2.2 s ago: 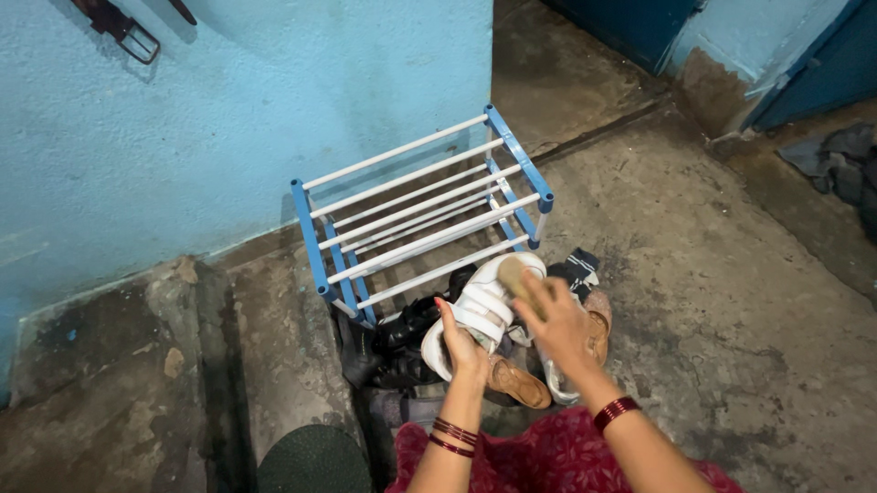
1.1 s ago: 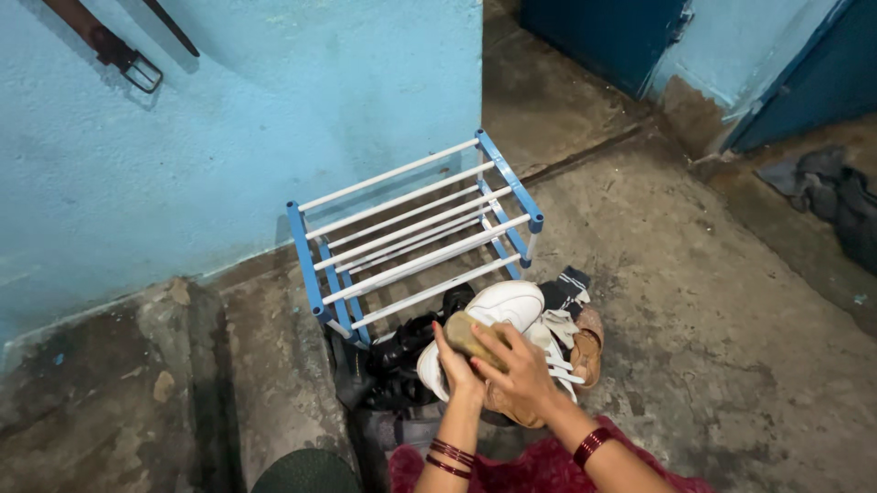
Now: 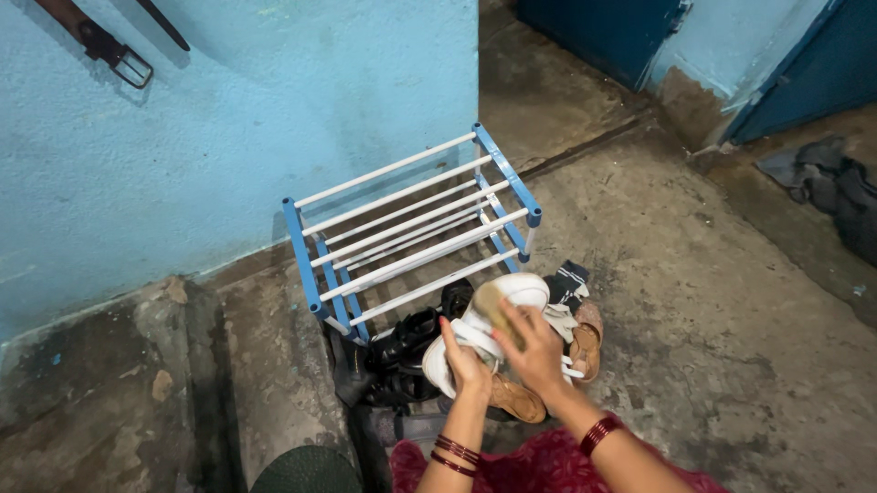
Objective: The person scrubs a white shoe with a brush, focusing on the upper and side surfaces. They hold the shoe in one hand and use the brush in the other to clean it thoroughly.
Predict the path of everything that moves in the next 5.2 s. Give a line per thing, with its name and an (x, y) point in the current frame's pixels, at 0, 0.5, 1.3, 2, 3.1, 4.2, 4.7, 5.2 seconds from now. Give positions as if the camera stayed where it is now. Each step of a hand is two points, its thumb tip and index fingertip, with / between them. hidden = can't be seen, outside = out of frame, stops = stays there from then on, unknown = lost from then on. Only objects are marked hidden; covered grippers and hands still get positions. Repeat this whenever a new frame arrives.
white velcro-strap shoe: (484, 329) (480, 327) (478, 333) (477, 331) (479, 333) (474, 332) (464, 334) (473, 333)
wooden shoe brush: (499, 315) (543, 288) (497, 316) (484, 328) (529, 295) (533, 288) (523, 293) (493, 316)
right hand: (493, 332)/(501, 298) (533, 303)/(547, 273) (489, 336)/(495, 301) (479, 350)/(482, 315) (518, 315)/(526, 285) (527, 306)/(539, 273) (516, 317)/(523, 285) (492, 337)/(492, 304)

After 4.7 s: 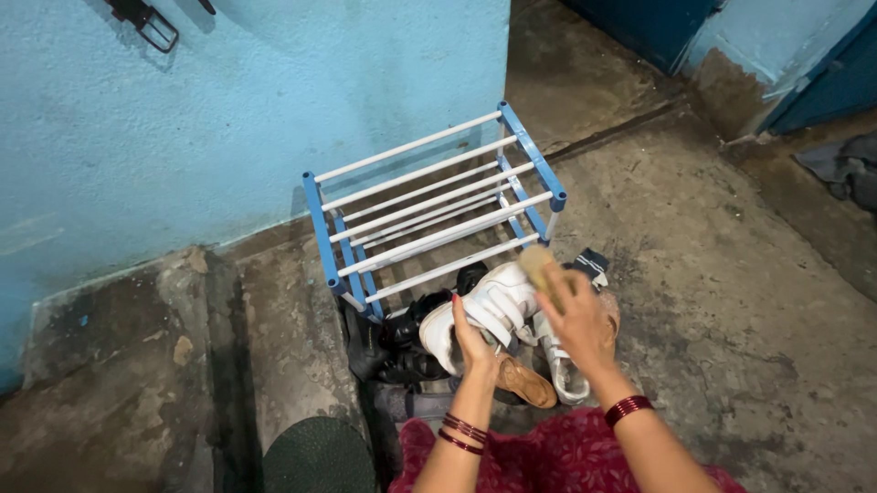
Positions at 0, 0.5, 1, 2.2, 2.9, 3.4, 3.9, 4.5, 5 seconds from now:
white velcro-strap shoe: (482, 315) (492, 314) (495, 307) (502, 299) (495, 299) (488, 299) (510, 305) stops
wooden shoe brush: (545, 277) (513, 298) (561, 269) (585, 259) (577, 257) (569, 266) (517, 294) (488, 310) (533, 279)
left hand: (453, 298)/(482, 288) (445, 304)/(480, 291) (463, 295)/(485, 285) (463, 295)/(488, 282) (510, 308)/(504, 292) (514, 319)/(507, 303) (518, 344)/(523, 326) (521, 345)/(524, 329) (528, 319)/(523, 305)
right hand: (537, 300)/(546, 268) (511, 319)/(512, 286) (552, 294)/(566, 260) (573, 280)/(589, 251) (569, 277)/(584, 248) (570, 284)/(574, 253) (529, 317)/(516, 285) (507, 327)/(486, 304) (537, 296)/(541, 262)

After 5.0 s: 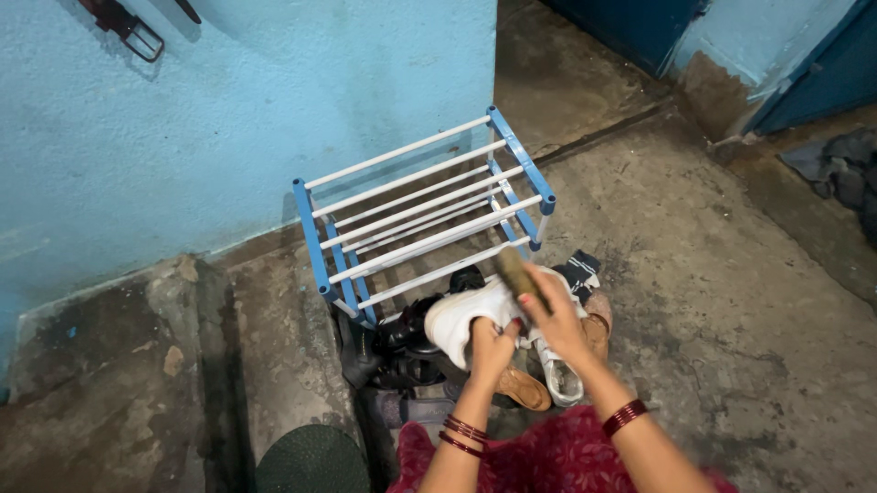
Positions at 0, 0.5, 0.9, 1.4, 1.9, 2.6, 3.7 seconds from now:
white velcro-strap shoe: (493, 310) (489, 311) (488, 291) (477, 282) (488, 288) (492, 292) (489, 307)
wooden shoe brush: (521, 281) (550, 268) (527, 277) (485, 328) (513, 311) (505, 311) (559, 268)
left hand: (517, 321)/(512, 307) (489, 309)/(488, 302) (458, 301)/(474, 287) (448, 302)/(468, 292) (462, 303)/(478, 288) (464, 301)/(492, 293) (458, 303)/(482, 301)
right hand: (525, 298)/(528, 264) (540, 287)/(550, 258) (517, 296)/(531, 274) (482, 350)/(486, 310) (503, 328)/(518, 293) (496, 330)/(502, 290) (542, 287)/(558, 253)

